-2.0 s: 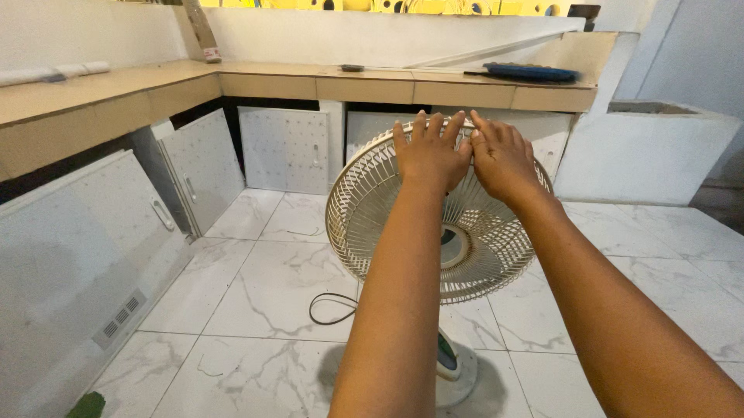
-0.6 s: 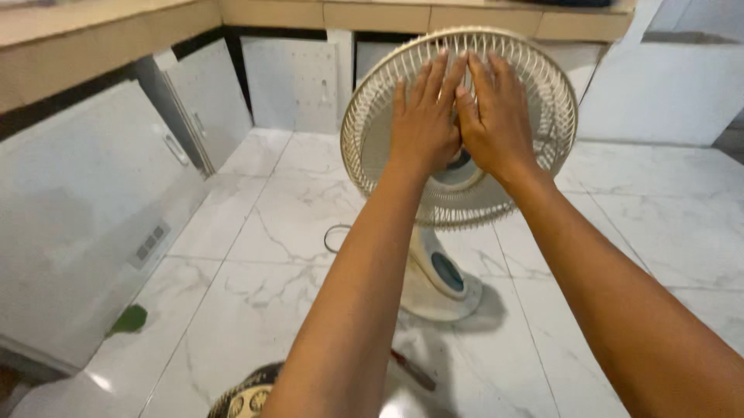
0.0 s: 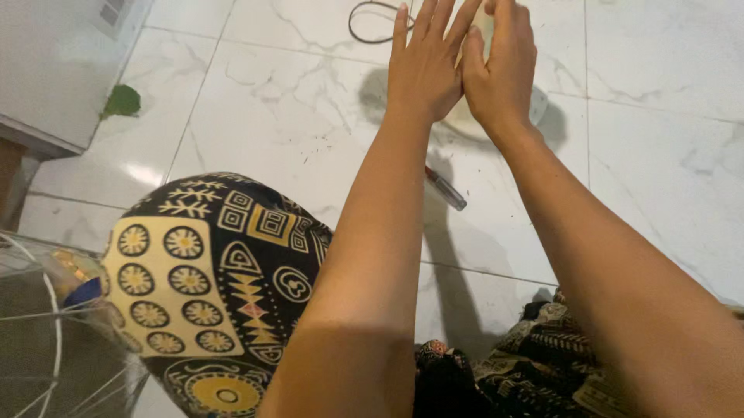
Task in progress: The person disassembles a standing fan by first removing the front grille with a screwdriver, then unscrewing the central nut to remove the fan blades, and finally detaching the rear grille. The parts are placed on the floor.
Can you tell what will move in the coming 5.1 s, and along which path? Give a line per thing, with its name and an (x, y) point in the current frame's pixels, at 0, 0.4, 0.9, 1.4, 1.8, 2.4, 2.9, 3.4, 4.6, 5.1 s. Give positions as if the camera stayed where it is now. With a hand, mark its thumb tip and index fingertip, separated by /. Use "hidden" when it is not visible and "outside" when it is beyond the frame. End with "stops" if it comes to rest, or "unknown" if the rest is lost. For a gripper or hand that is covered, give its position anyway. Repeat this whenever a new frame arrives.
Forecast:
white electric fan: (488, 81) (488, 81) (488, 81) (488, 81) (488, 81) (488, 81) outside outside outside outside
clear screwdriver handle: (450, 193) (441, 195) (430, 197) (432, 169) (452, 85) outside outside hidden hidden hidden
screwdriver shaft with red collar: (429, 173) (425, 179) (419, 187) (427, 136) (458, 26) outside outside hidden hidden hidden
left hand: (464, 50)/outside (426, 170)/(432, 130) (409, 204)/(420, 165) (412, 174)/(432, 134) (421, 78)/(469, 21) unknown
right hand: (476, 32)/outside (431, 171)/(436, 132) (428, 205)/(429, 183) (425, 163)/(436, 151) (447, 74)/(460, 46) outside outside unknown

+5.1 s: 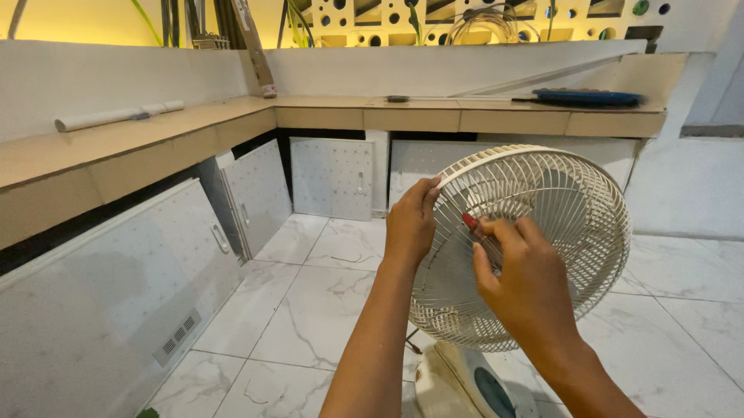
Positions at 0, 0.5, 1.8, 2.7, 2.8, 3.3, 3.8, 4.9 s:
white electric fan: (514, 261) (512, 265) (511, 268) (507, 258) (507, 257) (510, 257) (509, 259) (493, 264)
clear screwdriver handle: (491, 244) (482, 192) (483, 210) (499, 265) (487, 261) (483, 265) (454, 253) hidden
screwdriver shaft with red collar: (470, 219) (459, 194) (458, 201) (461, 235) (456, 233) (451, 235) (435, 233) (409, 193)
left hand: (434, 187)/(439, 182) (433, 189)/(436, 180) (433, 199)/(431, 179) (414, 207)/(418, 191) (414, 208)/(419, 191) (410, 208)/(418, 194) (406, 208)/(415, 195) (413, 219)/(413, 194)
right hand: (477, 250)/(482, 229) (478, 200)/(478, 198) (469, 210)/(467, 204) (474, 268)/(481, 246) (465, 263)/(470, 241) (468, 263)/(473, 246) (444, 260)/(450, 249) (420, 186)/(426, 184)

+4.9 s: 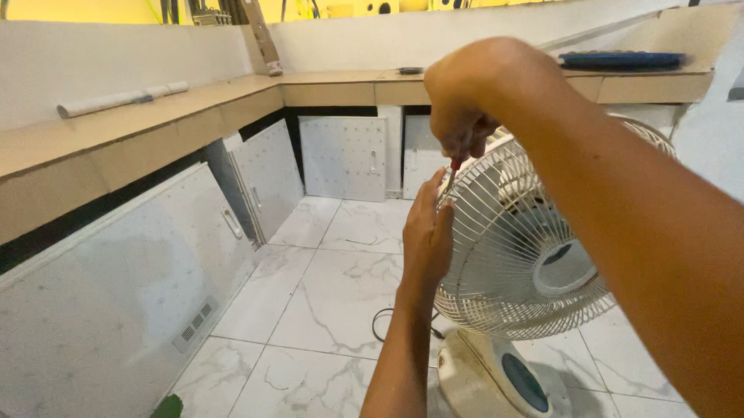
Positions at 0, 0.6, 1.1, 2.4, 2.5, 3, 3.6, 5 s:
clear screwdriver handle: hidden hidden (539, 203) (448, 328) (440, 314) (306, 335) (249, 390) (282, 405)
screwdriver shaft with red collar: (455, 165) (470, 185) (492, 213) outside outside outside outside (215, 353)
left hand: (447, 196)/(444, 169) (449, 208)/(443, 180) (452, 212)/(436, 188) (429, 238)/(428, 219) (414, 239)/(423, 226) (285, 310)/(284, 308) (199, 407)/(183, 401) (267, 369)/(268, 369)
right hand: (457, 157)/(463, 155) (478, 206)/(477, 201) (523, 216)/(530, 197) (435, 330)/(430, 307) (428, 316)/(425, 294) (291, 324)/(290, 314) (229, 396)/(236, 390) (273, 406)/(276, 405)

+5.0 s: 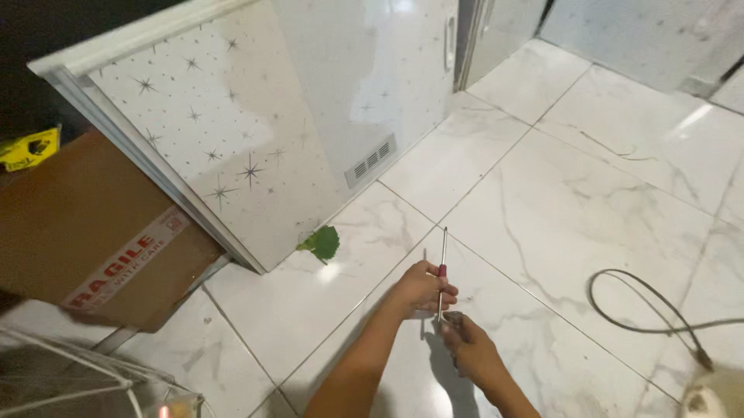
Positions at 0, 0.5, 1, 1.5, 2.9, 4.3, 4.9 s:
white electric fan: (715, 395) (715, 395) (715, 395) (715, 395) (715, 395) outside outside
clear screwdriver handle: (451, 331) outside outside hidden hidden outside outside
screwdriver shaft with red collar: (443, 271) outside hidden outside hidden outside outside
left hand: (445, 278)/(443, 276) outside outside unknown
right hand: (444, 330)/(442, 324) outside outside unknown

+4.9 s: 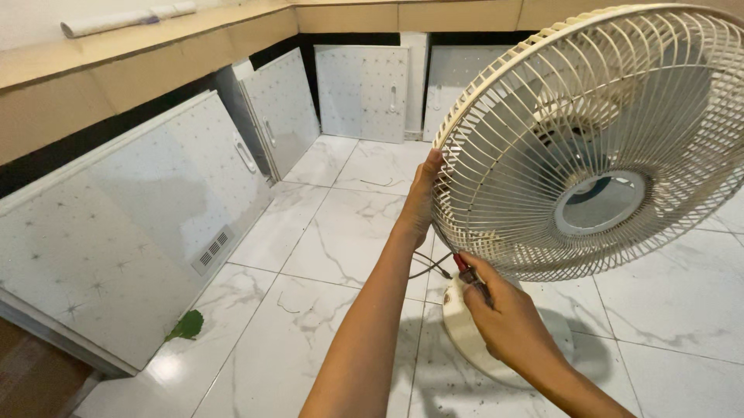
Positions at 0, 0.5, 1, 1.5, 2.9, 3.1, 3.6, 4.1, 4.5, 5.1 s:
clear screwdriver handle: (477, 286) (483, 287) (441, 288) hidden (500, 309) (486, 302) (455, 318) (486, 318) (505, 301) (444, 310)
screwdriver shaft with red collar: (459, 262) (464, 262) (439, 258) (417, 267) (481, 285) (472, 282) (456, 288) (472, 289) (484, 282) (449, 287)
left hand: (436, 154)/(462, 166) (434, 152)/(452, 160) (437, 149)/(463, 165) (438, 157)/(454, 169) (435, 189)/(468, 188) (433, 190)/(468, 188) (429, 189)/(466, 187) stops
right hand: (463, 285)/(460, 259) (468, 288)/(467, 258) (432, 287)/(440, 258) (370, 300)/(413, 267) (485, 309)/(484, 285) (476, 302)/(476, 282) (447, 308)/(456, 287) (470, 315)/(474, 289) (487, 300)/(484, 278) (443, 303)/(442, 298)

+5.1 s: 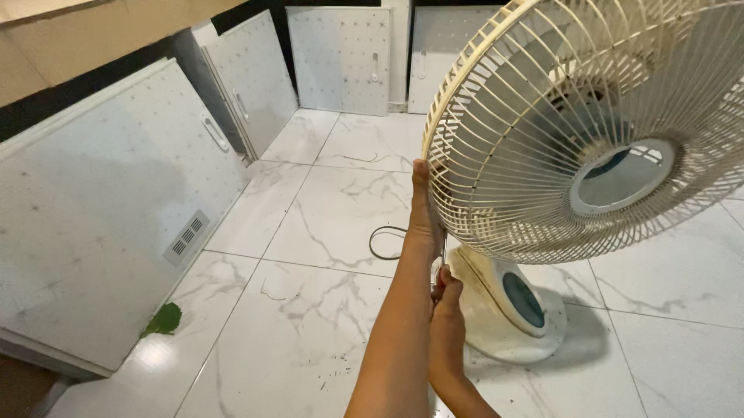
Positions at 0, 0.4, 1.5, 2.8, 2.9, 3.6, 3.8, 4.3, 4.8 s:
white electric fan: (587, 160) (593, 158) (586, 155) (580, 154) (576, 157) (572, 148) (572, 144) (564, 155) (555, 154)
clear screwdriver handle: (438, 296) (452, 295) (505, 311) (490, 290) (475, 297) (496, 316) (502, 322) (555, 336) (552, 337)
screwdriver shaft with red collar: (443, 271) (449, 271) (497, 284) (489, 265) (480, 273) (515, 283) (525, 286) (551, 294) (543, 292)
left hand: (416, 165)/(455, 160) (413, 165)/(443, 159) (423, 210)/(443, 198) (431, 202)/(441, 200) (429, 205)/(441, 201) (487, 195)/(442, 218) (494, 199)/(446, 218) (504, 229)/(469, 236) (505, 236)/(495, 234)
right hand: (438, 288)/(435, 282) (443, 296)/(455, 265) (494, 308)/(502, 284) (483, 290)/(491, 267) (469, 304)/(484, 269) (486, 315)/(492, 286) (495, 318)/(506, 291) (559, 308)/(549, 302) (550, 307)/(540, 298)

